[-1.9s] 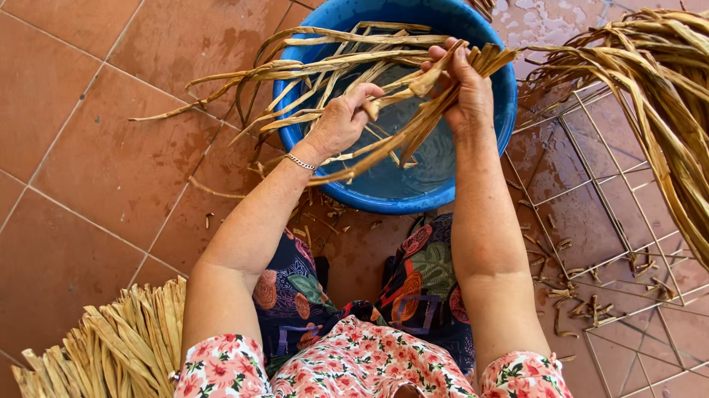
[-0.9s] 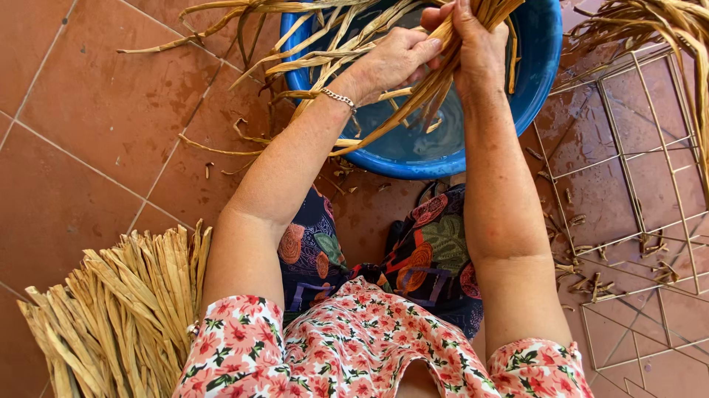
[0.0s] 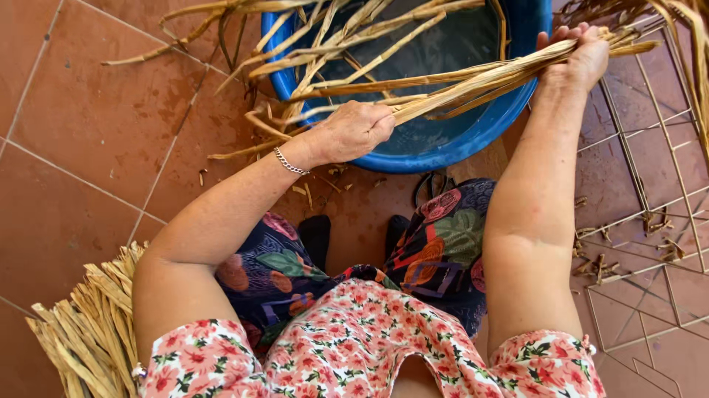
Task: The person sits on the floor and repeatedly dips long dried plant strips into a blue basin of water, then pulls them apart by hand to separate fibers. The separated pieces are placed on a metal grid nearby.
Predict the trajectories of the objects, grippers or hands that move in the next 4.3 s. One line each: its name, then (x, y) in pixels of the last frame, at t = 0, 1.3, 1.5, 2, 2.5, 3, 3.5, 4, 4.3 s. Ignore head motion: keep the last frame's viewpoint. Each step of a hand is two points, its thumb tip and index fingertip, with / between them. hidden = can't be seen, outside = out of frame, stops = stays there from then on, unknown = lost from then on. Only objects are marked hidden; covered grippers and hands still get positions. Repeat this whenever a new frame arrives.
bunch of dried plant strips: (471, 88) (432, 100) (415, 97) (416, 95) (437, 63) (431, 61) (480, 70) (482, 65) (462, 86)
left hand: (395, 116)/(380, 128) (379, 140)/(380, 93) (375, 148)/(376, 107) (387, 132)/(377, 104) outside (442, 19)/(439, 29) (394, 81)/(388, 88) (343, 88)/(349, 83) (354, 65)/(356, 57)
right hand: (599, 4)/(589, 10) (443, 46)/(449, 45) (398, 48)/(412, 46) (406, 49)/(414, 48) outside outside outside outside (470, 12)/(471, 13)

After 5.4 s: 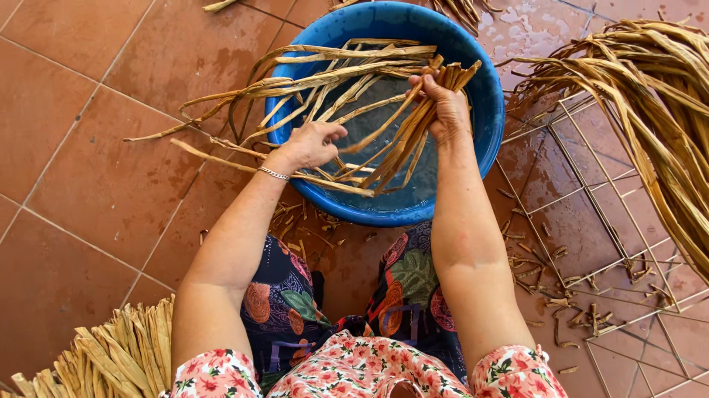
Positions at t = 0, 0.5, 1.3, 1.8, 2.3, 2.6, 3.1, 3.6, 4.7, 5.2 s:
bunch of dried plant strips: (412, 130) (392, 129) (386, 127) (385, 133) (390, 138) (420, 122) (438, 142) (425, 155) (433, 171) (418, 146)
left hand: (340, 145)/(348, 130) (377, 95)/(383, 91) (376, 89)/(380, 95) (374, 88)/(380, 96) (400, 87)/(404, 99) (410, 117)/(406, 129) (396, 163)/(390, 163) (337, 175)/(331, 176) (370, 147)/(371, 143) (374, 139)/(376, 132)
right hand: (422, 69)/(421, 64) (382, 80)/(380, 69) (381, 73)/(379, 73) (378, 74)/(372, 73) (405, 64)/(401, 70) (450, 62)/(447, 69) (510, 85)/(505, 90) (530, 101)/(526, 106) (435, 127)/(432, 131) (428, 81)/(427, 77)

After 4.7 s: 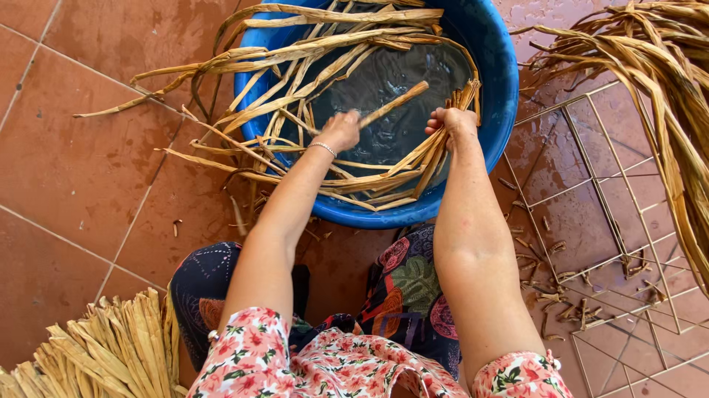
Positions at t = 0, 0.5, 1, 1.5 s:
bunch of dried plant strips: (430, 155) (413, 131) (385, 119) (374, 120)
left hand: (361, 126)/(362, 120) (363, 123)/(366, 113) (364, 70)/(369, 78) (369, 63)/(375, 84)
right hand: (434, 105)/(431, 109) (429, 55)/(428, 49) (373, 58)/(371, 54) (371, 49)/(369, 53)

